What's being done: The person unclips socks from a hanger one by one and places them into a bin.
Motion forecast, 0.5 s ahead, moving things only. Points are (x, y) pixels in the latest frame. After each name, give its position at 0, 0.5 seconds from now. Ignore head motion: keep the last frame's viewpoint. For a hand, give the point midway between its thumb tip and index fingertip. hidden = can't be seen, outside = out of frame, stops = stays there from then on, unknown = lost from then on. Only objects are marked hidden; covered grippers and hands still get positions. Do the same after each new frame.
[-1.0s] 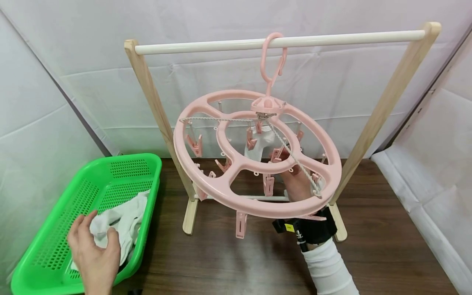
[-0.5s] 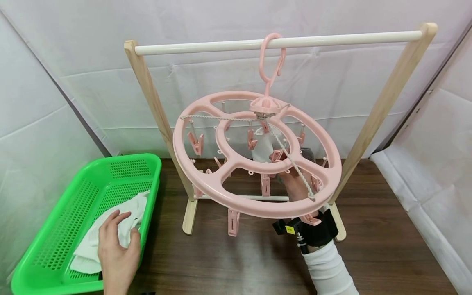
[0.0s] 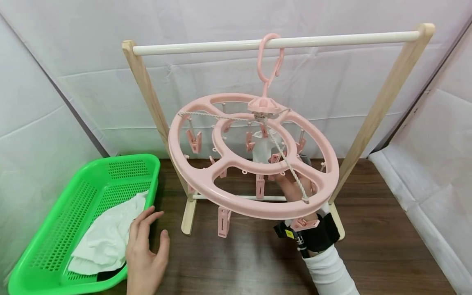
left hand: (167, 218) (196, 199)

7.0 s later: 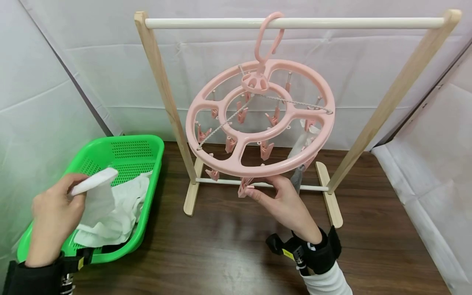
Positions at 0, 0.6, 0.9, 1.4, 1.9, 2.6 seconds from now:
white sock: (97, 195) (100, 217) stops
left hand: (94, 182) (123, 190) (160, 186) (253, 177) (255, 171) (227, 166)
right hand: (246, 183) (244, 186) (242, 186) (242, 182) (246, 183) (295, 197)

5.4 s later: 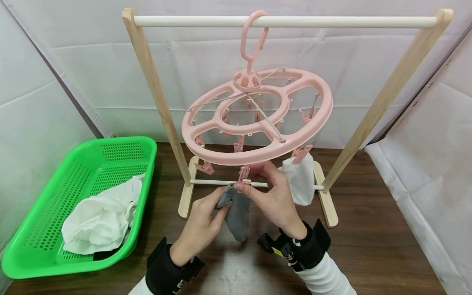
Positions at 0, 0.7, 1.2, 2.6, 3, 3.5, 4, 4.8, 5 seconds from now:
gray sock: hidden (214, 216) (179, 202) (81, 242) stops

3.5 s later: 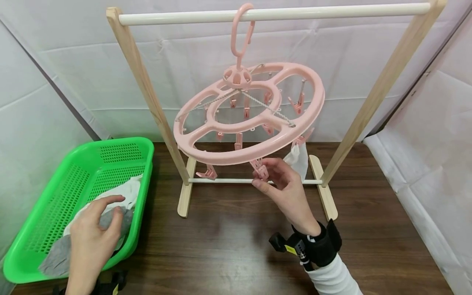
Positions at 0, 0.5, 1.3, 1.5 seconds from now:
left hand: (126, 200) (137, 203) (148, 207) (148, 208)
right hand: (258, 173) (270, 190) (322, 128) (315, 117)

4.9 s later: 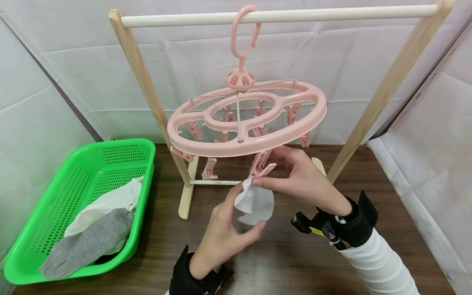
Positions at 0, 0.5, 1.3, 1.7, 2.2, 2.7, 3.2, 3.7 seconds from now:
white sock: (255, 203) (256, 210) (255, 215) (255, 218) (242, 226) (189, 217) (116, 210) (80, 201)
left hand: (258, 200) (248, 198) (247, 202) (246, 205) (234, 213) (180, 205) (106, 196) (64, 178)
right hand: (255, 171) (254, 176) (260, 179) (260, 175) (268, 171) (272, 171) (275, 171) (277, 169)

